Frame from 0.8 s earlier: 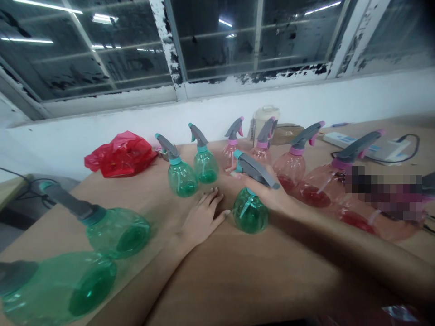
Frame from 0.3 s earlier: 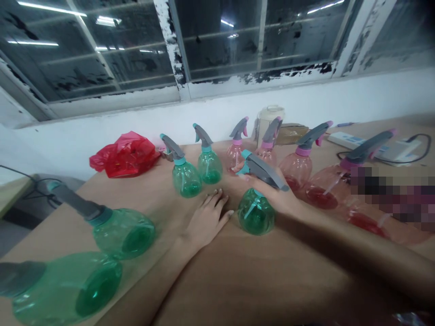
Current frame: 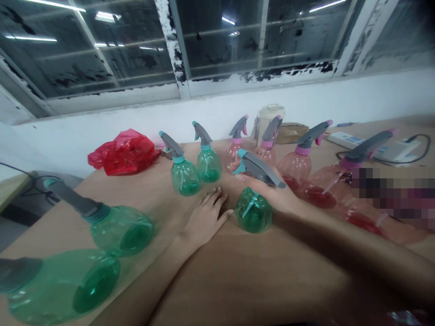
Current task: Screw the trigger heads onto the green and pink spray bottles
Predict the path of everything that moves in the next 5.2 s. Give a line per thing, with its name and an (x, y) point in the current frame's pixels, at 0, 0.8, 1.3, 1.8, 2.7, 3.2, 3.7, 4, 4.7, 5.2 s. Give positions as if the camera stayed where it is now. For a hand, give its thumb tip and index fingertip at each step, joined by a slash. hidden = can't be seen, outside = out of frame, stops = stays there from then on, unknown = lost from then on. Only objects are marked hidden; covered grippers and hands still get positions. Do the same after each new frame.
right hand: (241, 178)/(234, 168) (242, 175)/(240, 173) (243, 176)/(238, 170) (241, 177)/(240, 174) (243, 177)/(241, 172) (243, 177)/(240, 172) (241, 179)/(243, 179) (243, 179)/(247, 182) (241, 180)/(239, 173) (240, 183)/(238, 173)

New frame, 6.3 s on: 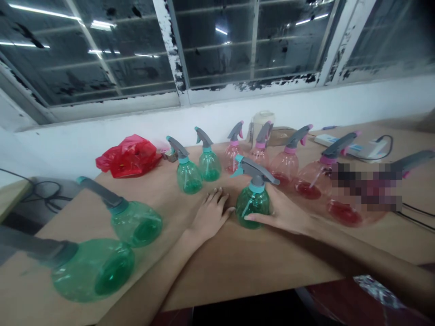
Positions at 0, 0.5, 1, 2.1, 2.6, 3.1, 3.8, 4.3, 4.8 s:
green spray bottle: (254, 197) (228, 198) (181, 193) (164, 189) stops
green spray bottle: (188, 170) (188, 170) (188, 170) (185, 176) (192, 177) (233, 194) (258, 197) stops
left hand: (232, 209)/(228, 196) (213, 253)/(205, 228) (200, 283)/(198, 254) (199, 282)/(197, 255) (195, 283)/(196, 256) (233, 238)/(215, 205) (269, 229)/(252, 187) (265, 225)/(245, 184) (267, 225)/(247, 186)
right hand: (250, 217)/(250, 184) (224, 219)/(222, 177) (169, 214)/(188, 184) (184, 174)/(196, 170) (180, 177)/(195, 167) (227, 199)/(239, 182) (251, 194)/(250, 169) (238, 180)/(234, 168) (240, 175)/(245, 180)

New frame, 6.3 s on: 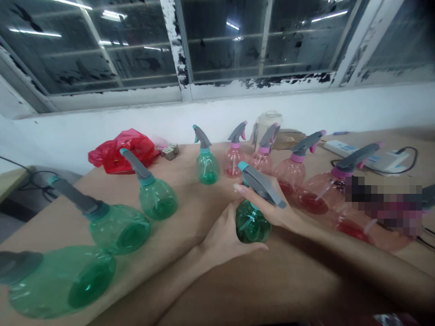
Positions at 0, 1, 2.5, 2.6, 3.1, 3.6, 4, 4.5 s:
right hand: (238, 190)/(245, 193) (240, 194)/(235, 182) (240, 194)/(235, 182) (240, 194)/(235, 183) (241, 193)/(245, 195) (242, 195)/(239, 186) stops

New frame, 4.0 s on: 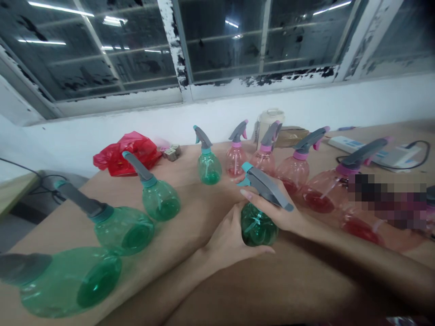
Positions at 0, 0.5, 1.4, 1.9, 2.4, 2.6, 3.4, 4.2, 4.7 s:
green spray bottle: (260, 213) (260, 213) (261, 215) (263, 214) (257, 207) (249, 200) (241, 190) (187, 179) (187, 177)
left hand: (275, 255)/(255, 200) (274, 254)/(254, 199) (277, 258)/(254, 199) (277, 256)/(254, 200) (274, 247)/(248, 198) (265, 235)/(238, 191) (275, 257)/(267, 254) (267, 246)/(261, 235) (263, 243)/(261, 233)
right hand: (244, 194)/(240, 185) (244, 195)/(240, 186) (245, 195)/(240, 185) (247, 212)/(246, 197) (254, 226)/(255, 196) (243, 224)/(246, 191) (234, 206)/(240, 176) (177, 193)/(193, 169) (191, 181)/(204, 165)

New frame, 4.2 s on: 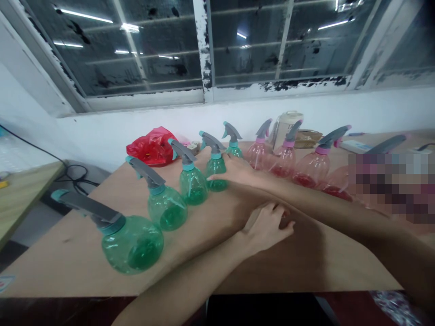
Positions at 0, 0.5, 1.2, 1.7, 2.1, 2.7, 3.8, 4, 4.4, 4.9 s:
green spray bottle: (234, 149) (234, 149) (235, 155) (267, 175) (288, 180) (283, 181) (286, 176) (283, 179) (280, 184) (283, 186)
left hand: (294, 225)/(288, 217) (290, 223)/(287, 215) (289, 224)/(289, 211) (298, 227)/(295, 220) (294, 217)/(288, 220) (299, 225)/(293, 227) (277, 210)/(265, 182) (278, 210)/(264, 183) (283, 214)/(265, 183) (286, 217)/(270, 186)
right hand: (209, 177)/(220, 159) (225, 166)/(233, 154) (229, 151)/(237, 150) (262, 171)/(273, 174) (286, 175)/(283, 157) (267, 165)/(261, 155) (273, 159)/(267, 148) (273, 159)/(268, 148) (270, 164)/(264, 156) (272, 164)/(266, 162)

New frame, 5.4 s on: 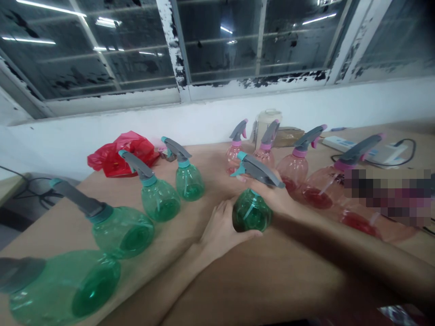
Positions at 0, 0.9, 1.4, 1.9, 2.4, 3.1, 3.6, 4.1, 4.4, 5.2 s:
green spray bottle: (253, 200) (256, 202) (253, 201) (254, 201) (253, 201) (244, 191) (249, 198) (254, 202) (255, 202) (230, 177)
left hand: (260, 233)/(242, 198) (260, 236)/(245, 197) (260, 234)/(244, 197) (259, 235)/(243, 197) (260, 234)/(244, 198) (250, 221)/(231, 186) (255, 229)/(237, 192) (260, 237)/(244, 196) (262, 238)/(247, 199) (236, 212)/(231, 205)
right hand: (239, 179)/(233, 163) (239, 177)/(237, 179) (240, 178)/(236, 171) (240, 182)/(232, 171) (237, 179)/(234, 175) (246, 204)/(247, 179) (233, 190)/(231, 180) (236, 179)/(239, 177) (238, 181)/(238, 175) (225, 185)/(233, 166)

